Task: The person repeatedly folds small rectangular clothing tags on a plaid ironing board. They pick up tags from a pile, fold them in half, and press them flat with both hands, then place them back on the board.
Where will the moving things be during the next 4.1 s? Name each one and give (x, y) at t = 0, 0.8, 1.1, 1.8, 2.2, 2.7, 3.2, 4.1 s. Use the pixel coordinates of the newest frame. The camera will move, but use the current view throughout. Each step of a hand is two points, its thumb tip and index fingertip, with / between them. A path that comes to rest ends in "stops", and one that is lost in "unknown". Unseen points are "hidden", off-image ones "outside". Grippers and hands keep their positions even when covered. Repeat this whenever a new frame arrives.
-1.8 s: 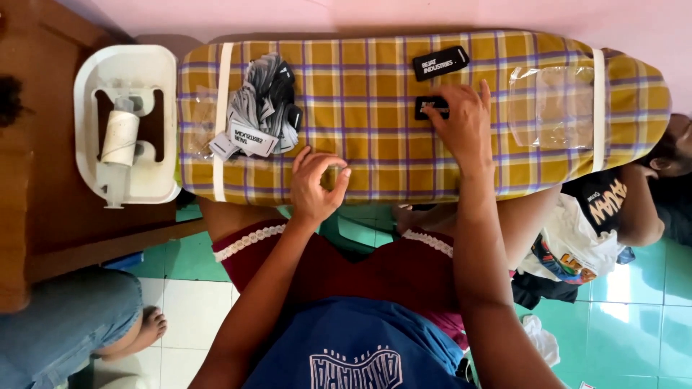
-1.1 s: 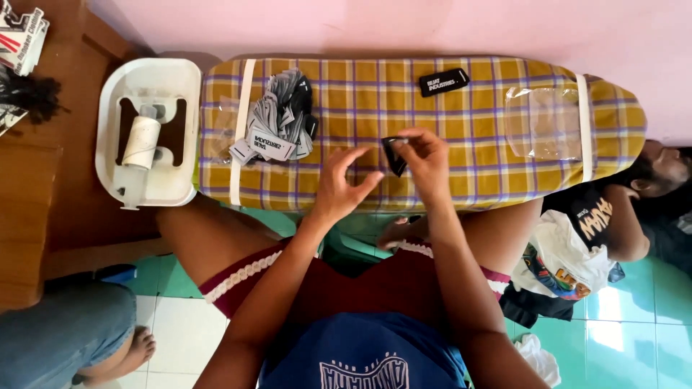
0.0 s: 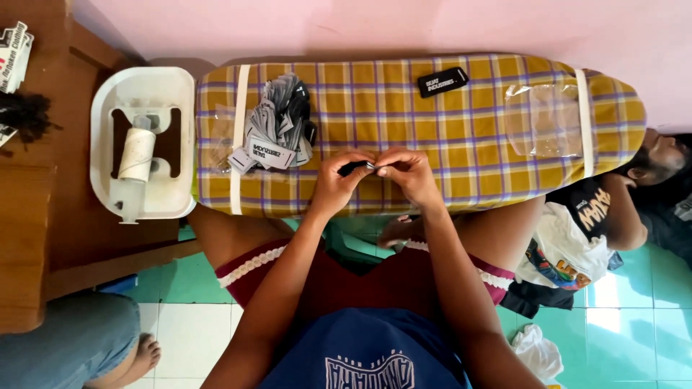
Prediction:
black clothing tag with white lettering: (360, 168) (367, 163) (365, 163) (357, 161) (365, 165) (363, 161) (385, 150) (377, 151)
left hand: (377, 168)/(376, 164) (372, 158)/(371, 149) (372, 162)/(368, 153) (367, 159)/(366, 154) (370, 164)/(364, 147) (358, 159)/(352, 150) (369, 153)/(380, 133) (363, 147)/(370, 140)
right hand: (372, 172)/(374, 165) (383, 161)/(391, 156) (383, 158)/(393, 156) (361, 161)/(365, 141) (370, 156)/(372, 151) (366, 163)/(370, 144) (388, 148)/(387, 137) (391, 143)/(389, 138)

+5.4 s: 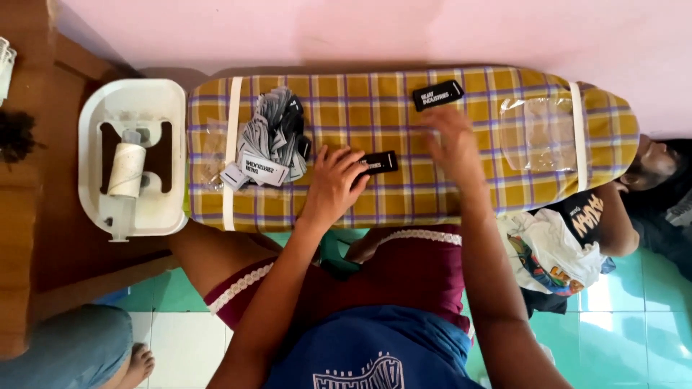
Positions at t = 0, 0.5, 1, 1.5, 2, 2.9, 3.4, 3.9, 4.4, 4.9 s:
black clothing tag with white lettering: (373, 163) (372, 165) (367, 161) (366, 164) (366, 164) (383, 155) (442, 115) stops
left hand: (369, 175)/(365, 169) (368, 176)/(364, 169) (365, 171)/(364, 169) (364, 167)/(363, 164) (358, 164)/(353, 161) (342, 181)/(346, 172) (345, 182)/(349, 174) (331, 195)/(335, 192) (271, 178)/(273, 173) (275, 169)/(274, 171)
right hand: (422, 134)/(418, 124) (434, 107)/(429, 87) (353, 186)/(362, 143) (357, 192)/(387, 146) (365, 193)/(391, 148) (378, 168)/(381, 156) (442, 126)/(440, 117) (481, 101)/(474, 106) (481, 105)/(476, 110) (473, 105)/(469, 112)

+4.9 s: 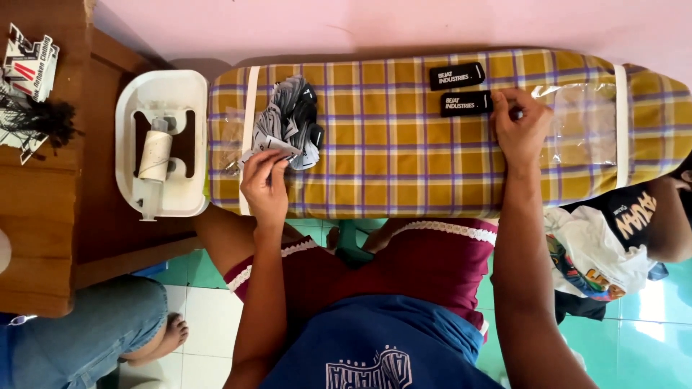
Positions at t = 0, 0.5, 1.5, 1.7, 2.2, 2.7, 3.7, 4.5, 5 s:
black clothing tag with white reverse side: (275, 149) (283, 160) (383, 155) (394, 161) (396, 160) (394, 161) (400, 159) stops
left hand: (286, 156)/(285, 158) (256, 152)/(262, 153) (384, 180)/(379, 168) (386, 184)/(385, 173) (389, 188)/(384, 166) (385, 187)/(383, 168) (410, 187)/(392, 151) (399, 191)/(390, 155) (395, 190)/(392, 158)
right hand: (497, 91)/(492, 98) (496, 91)/(492, 98) (447, 145)/(452, 129) (378, 250)/(350, 281) (369, 357)/(315, 295) (352, 212)/(371, 159) (406, 191)/(410, 153) (400, 186)/(411, 156) (401, 186)/(407, 156)

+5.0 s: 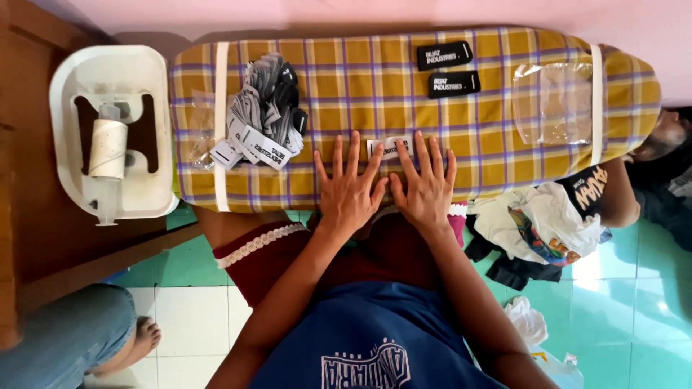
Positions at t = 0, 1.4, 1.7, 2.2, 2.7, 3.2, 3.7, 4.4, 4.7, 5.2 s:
left hand: (385, 177)/(382, 144) (385, 178)/(376, 141) (385, 179)/(379, 141) (385, 180)/(367, 139) (386, 179)/(381, 142) (384, 179)/(384, 143) (385, 180)/(383, 144) (387, 180)/(380, 144) (388, 179)/(372, 138) (389, 179)/(369, 138)
right hand: (392, 173)/(397, 141) (387, 188)/(389, 158) (384, 203)/(383, 162) (391, 184)/(390, 168) (389, 187)/(390, 171) (383, 181)/(385, 154) (383, 180)/(383, 153) (373, 184)/(384, 150) (388, 185)/(391, 155) (392, 168)/(399, 122)

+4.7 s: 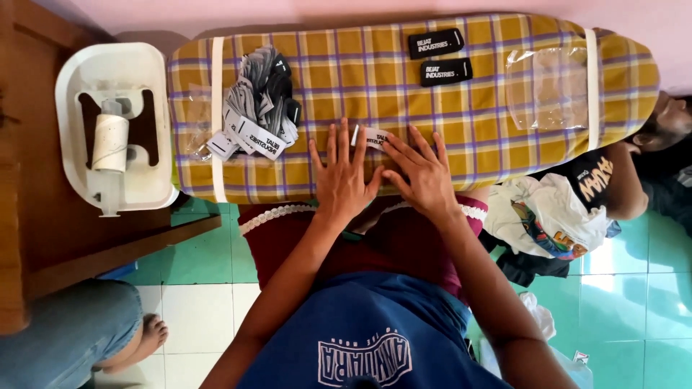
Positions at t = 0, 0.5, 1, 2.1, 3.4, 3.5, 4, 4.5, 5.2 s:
black clothing tag with white reverse side: (374, 138) (372, 135) (370, 135) hidden (363, 126) (362, 129) (371, 145) (378, 175) (382, 140)
left hand: (381, 167)/(364, 127) (382, 167)/(361, 126) (381, 168)/(360, 129) (379, 173)/(360, 127) (378, 170)/(360, 126) (381, 170)/(360, 127) (378, 173)/(366, 137) (364, 179)/(356, 180) (403, 184)/(383, 127)
right hand: (381, 172)/(384, 143) (383, 154)/(390, 109) (348, 174)/(365, 128) (340, 181)/(364, 129) (346, 163)/(369, 113) (345, 172)/(366, 120) (369, 178)/(385, 138) (393, 173)/(396, 170) (364, 175)/(371, 137)

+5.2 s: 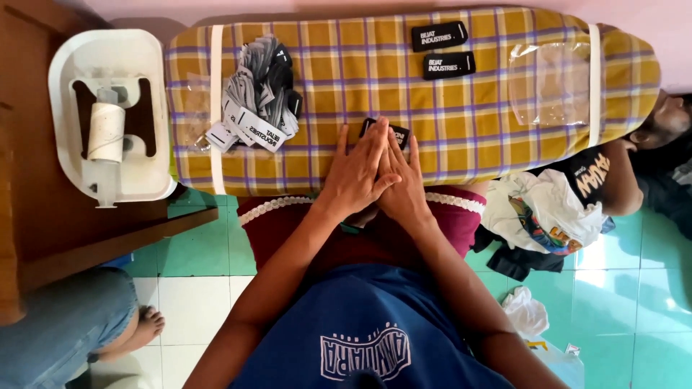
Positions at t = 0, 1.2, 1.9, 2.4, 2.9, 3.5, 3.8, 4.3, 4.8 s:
black clothing tag with white reverse side: (386, 134) (391, 138) (387, 138) (372, 140) (369, 137) stops
left hand: (406, 178)/(387, 120) (363, 141)/(384, 87) (346, 92)/(375, 73) (318, 119)/(350, 112) (356, 127)/(348, 98) (355, 124)/(349, 96) (355, 136)/(356, 103) (343, 125)/(348, 103) (344, 121)/(345, 98)
right hand: (366, 169)/(375, 131) (424, 135)/(437, 90) (403, 136)/(404, 98) (386, 164)/(385, 150) (362, 133)/(376, 97) (369, 140)/(388, 104) (374, 129)/(385, 98) (374, 133)/(372, 116) (381, 142)/(391, 115)

